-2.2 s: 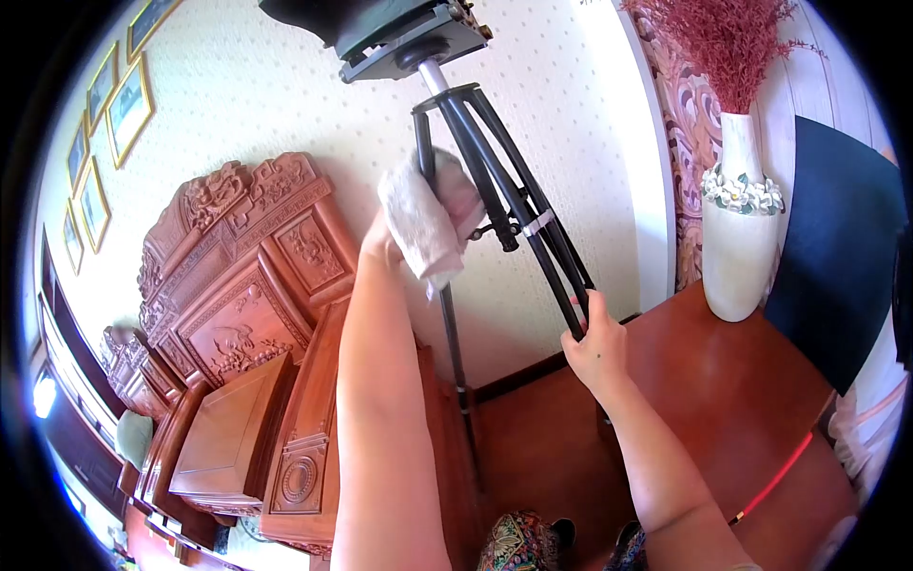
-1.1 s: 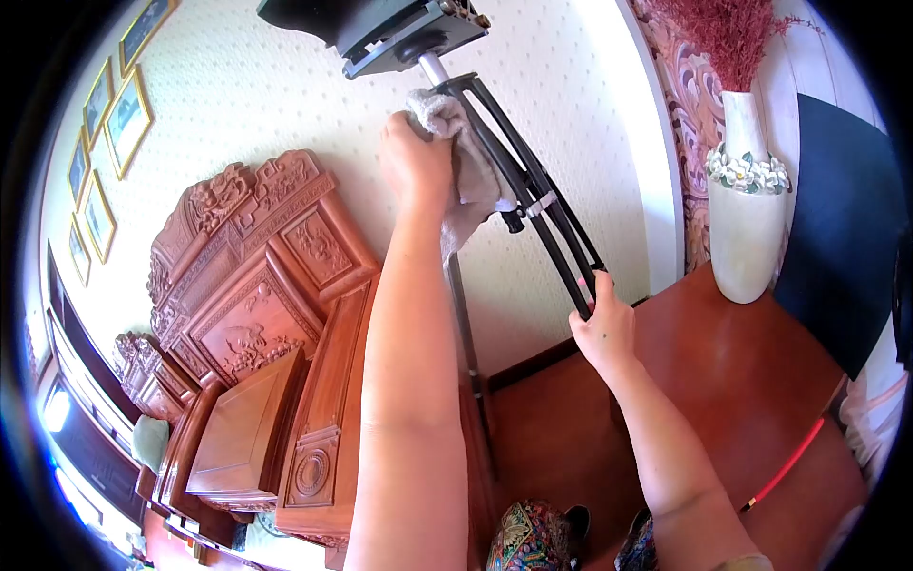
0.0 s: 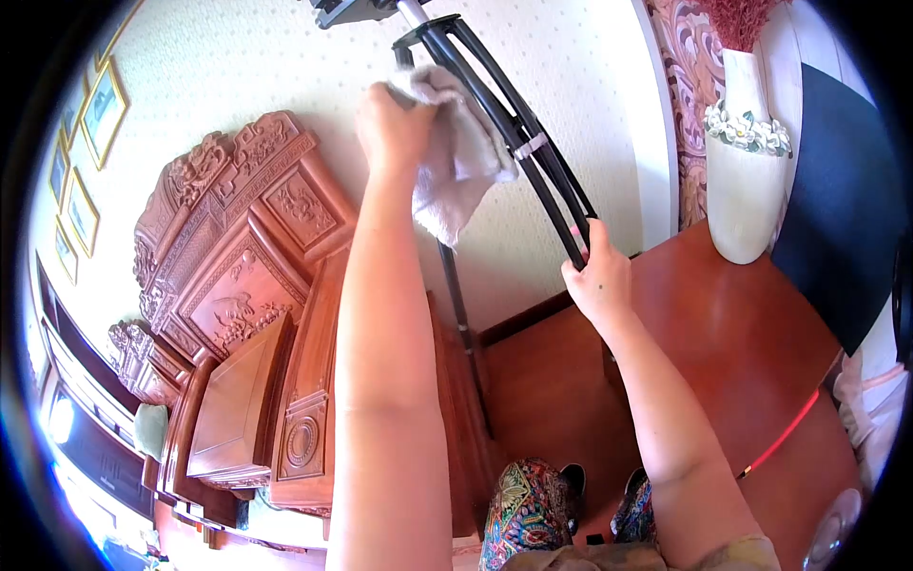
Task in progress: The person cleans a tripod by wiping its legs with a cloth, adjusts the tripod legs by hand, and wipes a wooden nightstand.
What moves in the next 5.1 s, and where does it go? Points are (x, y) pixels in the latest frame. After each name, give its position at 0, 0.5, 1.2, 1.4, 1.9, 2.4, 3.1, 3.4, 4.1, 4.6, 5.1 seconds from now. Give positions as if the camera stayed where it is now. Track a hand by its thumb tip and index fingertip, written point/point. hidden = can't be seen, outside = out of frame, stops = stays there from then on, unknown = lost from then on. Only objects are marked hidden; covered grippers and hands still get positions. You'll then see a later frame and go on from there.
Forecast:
light gray cloth: (454, 150) (441, 224) (436, 234) (447, 251) (453, 260) (457, 247) (441, 202) (467, 288) (465, 270) (470, 296) (448, 314)
left hand: (432, 99)/(396, 97) (351, 196)/(375, 188) (355, 192)/(376, 194) (384, 186)/(413, 205) (398, 202)/(421, 226) (455, 235)/(421, 223) (449, 196)/(422, 196) (463, 262)/(438, 258) (458, 244)/(431, 240) (463, 265)/(436, 259) (404, 292)/(403, 284)

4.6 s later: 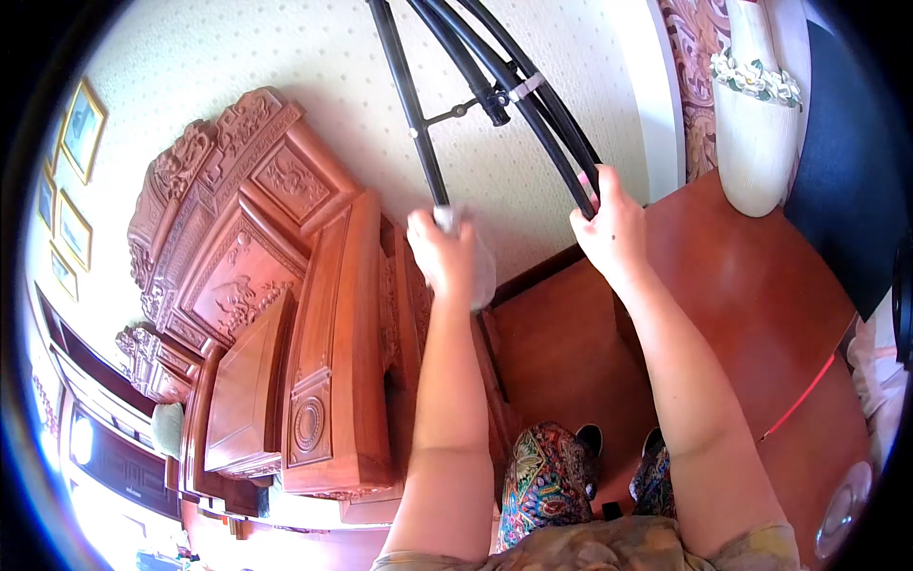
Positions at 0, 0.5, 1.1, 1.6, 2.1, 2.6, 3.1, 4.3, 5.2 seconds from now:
light gray cloth: (474, 254) (451, 274) (438, 175) (456, 231) (462, 256) (442, 176) (452, 255) (491, 336) (471, 292)
left hand: (463, 221)/(434, 217) (403, 255)/(402, 247) (408, 110)/(435, 111) (437, 170)/(454, 188) (455, 197)/(470, 215) (411, 124)/(433, 120) (405, 208)/(425, 204) (487, 327)/(465, 324) (483, 291)/(450, 285)

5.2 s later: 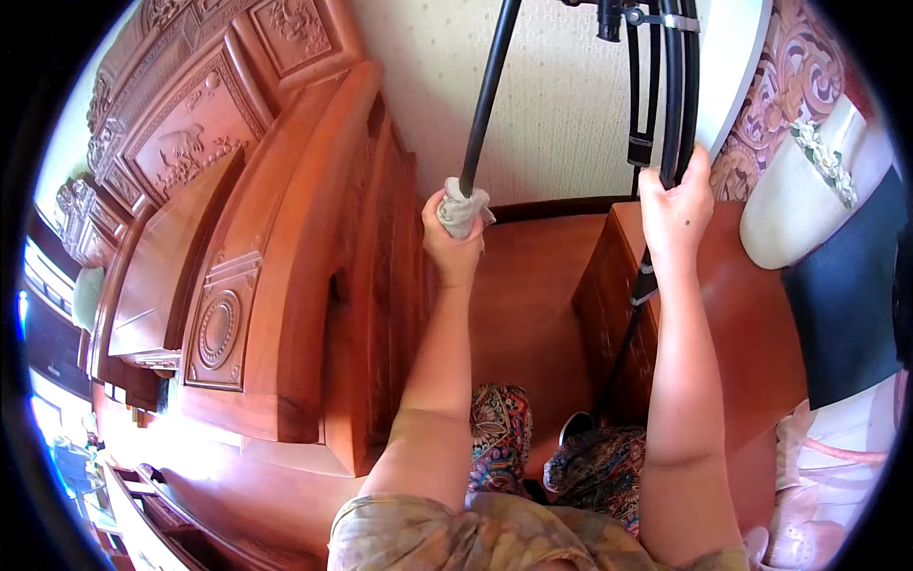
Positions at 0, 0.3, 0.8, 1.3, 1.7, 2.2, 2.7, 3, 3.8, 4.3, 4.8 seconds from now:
black tripod with vintage camera: (609, 17) (622, 14) (630, 4) (634, 7) (630, 1) (617, 9) (627, 9) (603, 4) outside outside outside
light gray cloth: (462, 208) (452, 289) (450, 286) (452, 277) (447, 304) (465, 257) (475, 226) (467, 201) (472, 165) (470, 177) (490, 238)
left hand: (477, 212)/(441, 191) (462, 290)/(445, 275) (456, 286)/(440, 281) (461, 277)/(441, 268) (456, 305)/(441, 297) (477, 251)/(450, 243) (492, 211)/(467, 203) (481, 190)/(458, 179) (476, 152)/(460, 140) (474, 159)/(456, 149) (473, 200)/(468, 202)
right hand: (653, 165)/(673, 146) (657, 170)/(673, 145) (663, 169)/(672, 141) (653, 166)/(662, 142) (661, 169)/(672, 140) (656, 171)/(679, 148) (663, 170)/(687, 149) (643, 151)/(671, 136) (587, 120)/(621, 115) (569, 128)/(605, 107) (604, 185)/(645, 154)

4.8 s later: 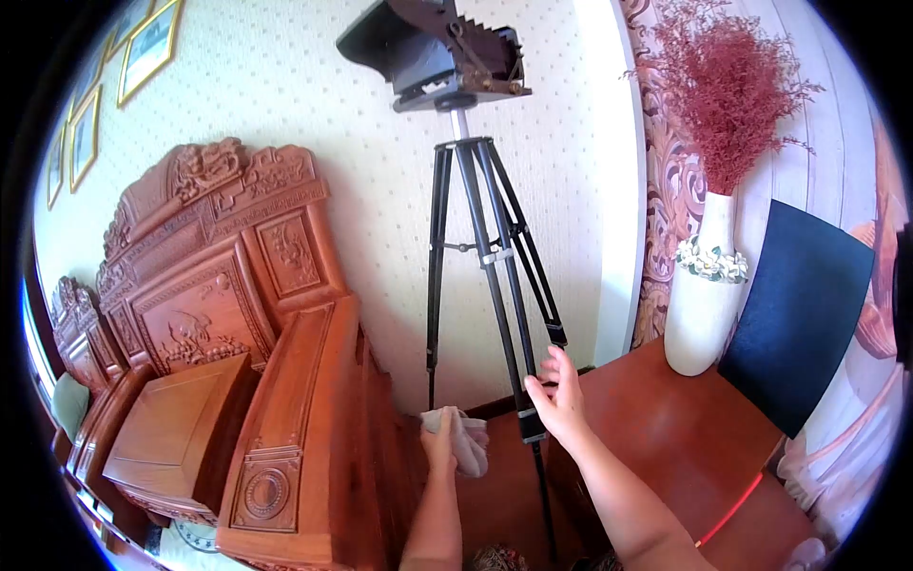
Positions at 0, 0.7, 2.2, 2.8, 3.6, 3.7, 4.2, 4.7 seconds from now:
black tripod with vintage camera: (485, 248) (485, 249) (455, 269) (410, 295) (408, 294) (406, 297) (422, 239) (443, 245)
light gray cloth: (461, 435) (544, 488) (494, 470) (467, 473) (451, 459) (454, 462) (463, 461) (461, 437)
left hand: (444, 409)/(440, 411) (546, 458)/(513, 436) (495, 453)/(487, 448) (464, 454)/(458, 448) (447, 438)/(441, 433) (450, 443)/(444, 438) (464, 445)/(456, 438) (463, 421)/(455, 416)
right hand: (528, 382)/(553, 351) (605, 398)/(617, 381) (521, 336)/(527, 336) (499, 354)/(506, 353) (498, 346)/(505, 345) (495, 346)/(503, 346) (491, 321)/(492, 329) (506, 311)/(507, 317)

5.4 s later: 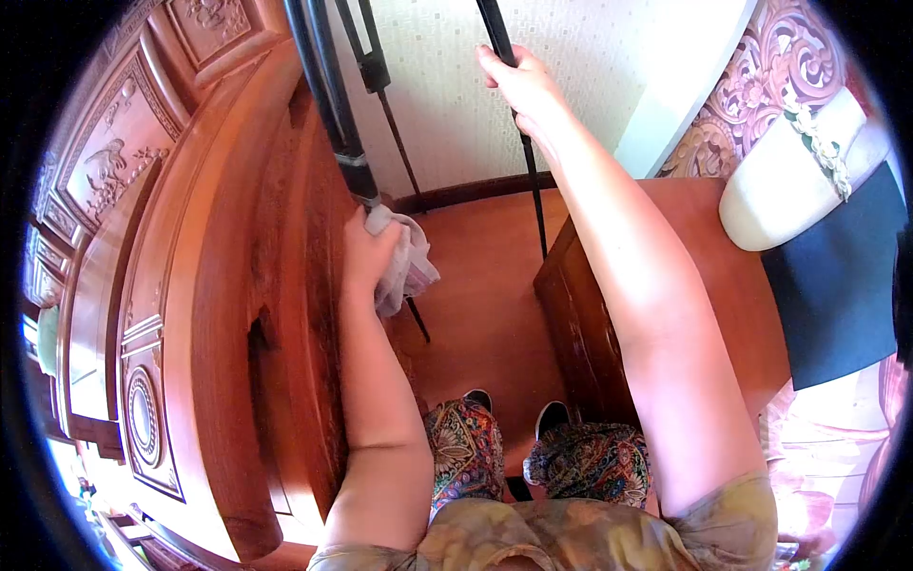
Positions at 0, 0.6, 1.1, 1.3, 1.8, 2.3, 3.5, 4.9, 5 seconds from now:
black tripod with vintage camera: (371, 57) (405, 55) (420, 54) (417, 60) (400, 59) (408, 60) outside outside outside
light gray cloth: (401, 260) (397, 232) (399, 211) (401, 212) (384, 200) (392, 209) (411, 282) outside outside
left hand: (396, 224)/(387, 215) (393, 196)/(385, 187) (398, 173)/(387, 163) (400, 175)/(391, 167) (378, 158)/(372, 155) (385, 169)/(373, 161) (402, 245)/(388, 224) outside unknown
right hand: (476, 51)/(482, 65) (515, 50)/(518, 63) (527, 41)/(528, 57) (525, 41)/(527, 60) (489, 19)/(492, 35) (504, 27)/(506, 46) (492, 95)/(514, 72) unknown

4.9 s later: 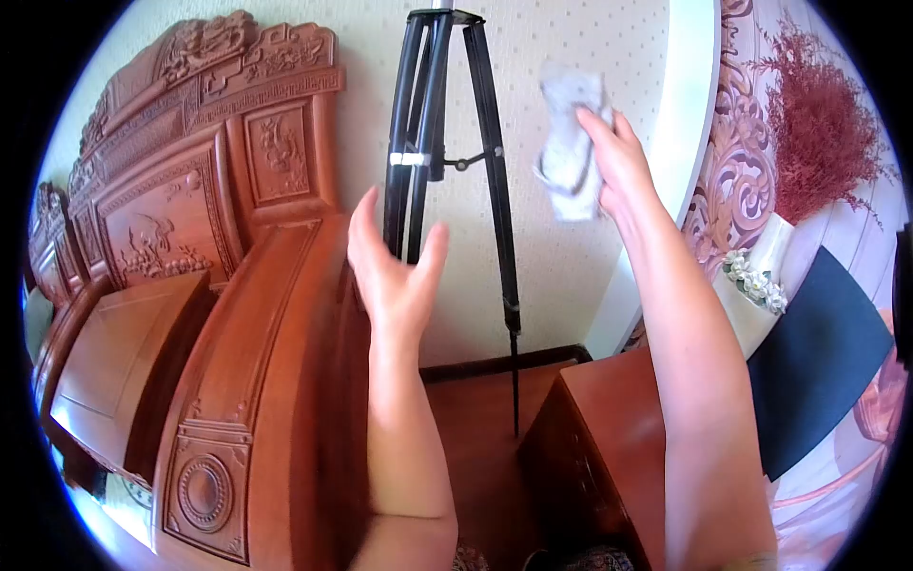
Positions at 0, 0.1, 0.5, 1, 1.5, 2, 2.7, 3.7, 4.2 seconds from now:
black tripod with vintage camera: (437, 163) (437, 163) (433, 161) (430, 160) (435, 165) (433, 168) (433, 167) (437, 198) (435, 224)
light gray cloth: (572, 146) (545, 121) (514, 135) (463, 65) (541, 156) (487, 228) (477, 242) (535, 299) (516, 373)
left hand: (433, 229)/(368, 192) (440, 186)/(369, 143) (417, 217)/(382, 142) (420, 222)/(385, 145) (422, 224)/(390, 153) (422, 222)/(388, 152) (420, 222)/(387, 150) (423, 224)/(394, 146) (428, 227)/(399, 155)
right hand: (580, 115)/(583, 113) (550, 84)/(557, 80) (506, 98)/(501, 80) (489, 82)/(473, 65) (486, 176)/(482, 167) (501, 262)/(481, 248) (497, 266)/(486, 256) (537, 266)/(533, 244) (532, 353)/(530, 340)

